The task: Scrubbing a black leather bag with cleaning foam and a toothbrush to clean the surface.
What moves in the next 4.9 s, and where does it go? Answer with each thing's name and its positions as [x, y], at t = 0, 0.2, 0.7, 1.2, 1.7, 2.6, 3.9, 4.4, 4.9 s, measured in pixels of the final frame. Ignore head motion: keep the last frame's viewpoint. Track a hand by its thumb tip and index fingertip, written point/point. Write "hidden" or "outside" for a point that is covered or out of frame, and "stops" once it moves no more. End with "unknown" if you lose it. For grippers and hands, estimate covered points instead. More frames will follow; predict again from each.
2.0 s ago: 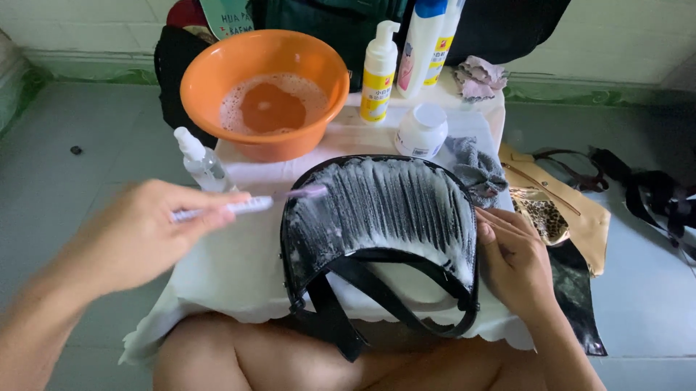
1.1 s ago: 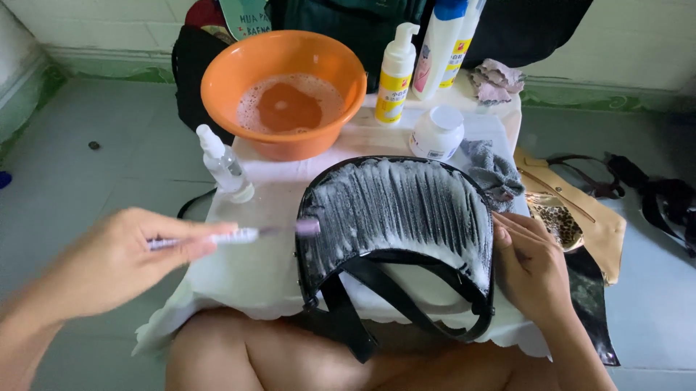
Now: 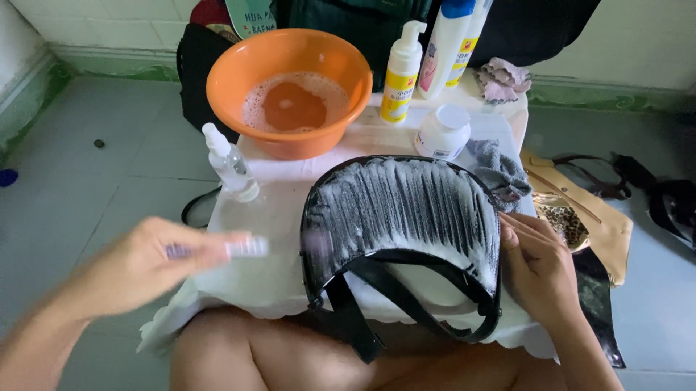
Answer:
purple and white toothbrush: [249, 248] [254, 258] [241, 229] [246, 225] [256, 240] [261, 218] [297, 242] [308, 239] [318, 229]
left hand: [220, 268]/[245, 251] [225, 271]/[250, 254] [212, 260]/[236, 242] [217, 247]/[237, 228] [226, 241]/[249, 223] [234, 238]/[255, 221] [265, 237]/[288, 223] [274, 239]/[298, 228] [284, 233]/[306, 221]

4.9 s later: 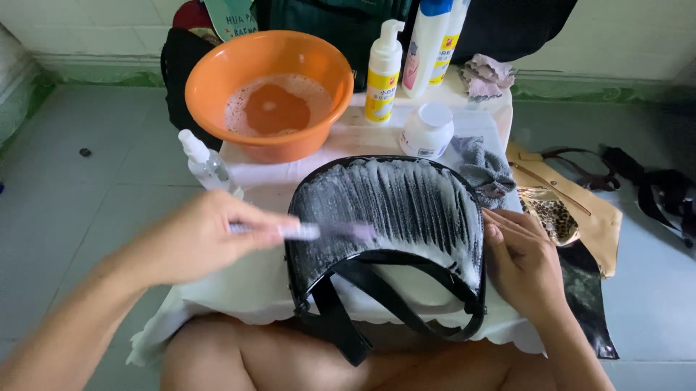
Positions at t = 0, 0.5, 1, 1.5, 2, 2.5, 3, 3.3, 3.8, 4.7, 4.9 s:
purple and white toothbrush: [302, 231] [309, 218] [318, 209] [329, 200] [337, 201] [343, 180] [348, 170] [359, 199] [373, 224] [390, 197] [393, 183]
left hand: [268, 236]/[291, 223] [279, 227]/[299, 216] [292, 223]/[309, 211] [303, 214]/[318, 206] [313, 213]/[330, 206] [319, 205]/[335, 203] [328, 195]/[340, 185] [330, 200]/[341, 195] [345, 211]/[359, 206] [359, 205]/[374, 196] [370, 204]/[388, 199]

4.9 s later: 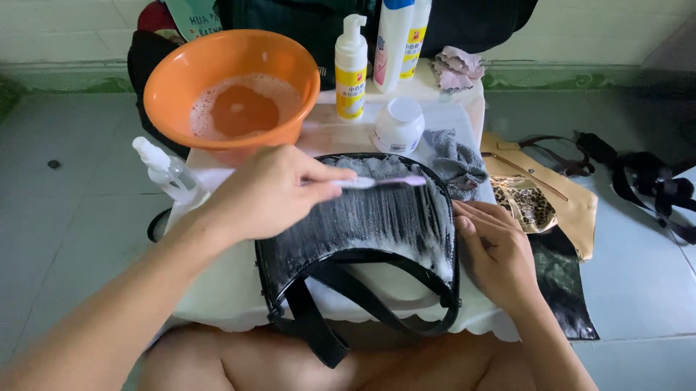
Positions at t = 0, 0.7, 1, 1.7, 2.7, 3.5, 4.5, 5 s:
purple and white toothbrush: [361, 182] [382, 197] [385, 209] [361, 176] [345, 208] [375, 217] [340, 184] [317, 188]
left hand: [338, 205]/[358, 199] [360, 214]/[377, 209] [353, 221]/[372, 212] [339, 196]/[357, 190] [314, 211]/[330, 198] [343, 224]/[360, 215] [322, 213]/[338, 205] [293, 219]/[317, 213]

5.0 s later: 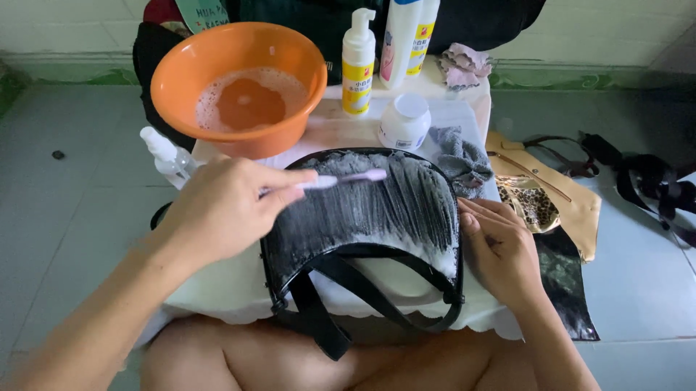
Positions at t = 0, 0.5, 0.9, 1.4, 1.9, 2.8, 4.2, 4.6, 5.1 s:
purple and white toothbrush: [323, 181] [294, 182] [291, 218] [272, 216] [248, 231] [215, 275] [220, 235] [241, 225] [250, 219]
left hand: [299, 212]/[323, 206] [266, 210]/[285, 195] [257, 227]/[284, 219] [239, 232]/[269, 221] [212, 252]/[242, 239] [178, 285]/[209, 264] [191, 251]/[217, 236] [206, 230]/[231, 214] [227, 262]/[243, 219]

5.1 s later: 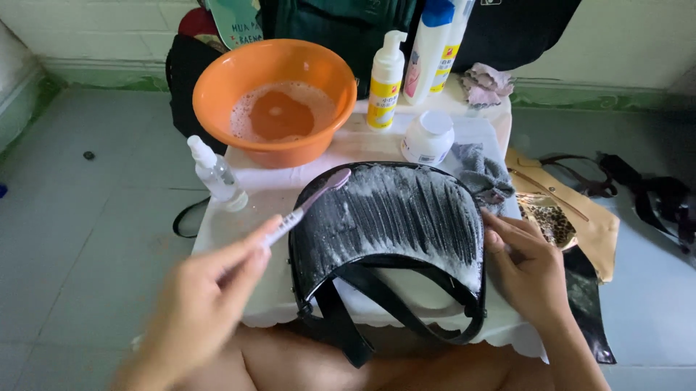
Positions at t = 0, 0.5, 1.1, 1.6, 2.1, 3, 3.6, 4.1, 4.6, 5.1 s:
purple and white toothbrush: [286, 225] [276, 253] [316, 250] [298, 247] [297, 254] [414, 233] [372, 189] [372, 187] [380, 186] [371, 199]
black leather crescent bag: [387, 223] [385, 221] [360, 200] [364, 197] [361, 212] [372, 191] [377, 192] [382, 193] stops
left hand: [264, 264]/[278, 224] [283, 295]/[289, 286] [320, 281]/[329, 269] [306, 279]/[314, 274] [309, 287]/[312, 286] [353, 301]/[340, 275] [296, 199]/[307, 178] [298, 204]/[310, 175] stops
right hand: [491, 237]/[486, 217] [475, 305]/[501, 279] [425, 224]/[436, 207] [421, 224]/[432, 209] [418, 246]/[431, 227] [408, 274]/[401, 266] [391, 222]/[380, 193] [402, 226]/[379, 197] [409, 226]/[392, 223] [402, 233]/[375, 209]

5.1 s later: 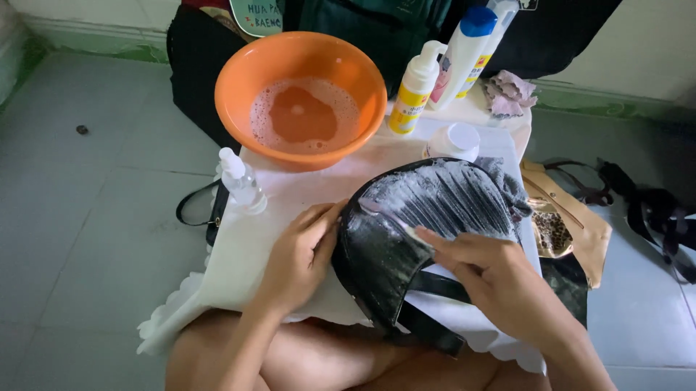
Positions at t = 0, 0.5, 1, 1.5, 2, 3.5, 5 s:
purple and white toothbrush: [411, 231] [408, 256] [426, 278] [435, 294] [431, 306] [445, 203] [508, 237]
right hand: [443, 272]/[415, 243] [444, 284]/[414, 260] [466, 297]/[431, 278] [475, 303]/[438, 285] [477, 313]/[446, 303] [452, 247]/[445, 218] [513, 286]/[501, 255]

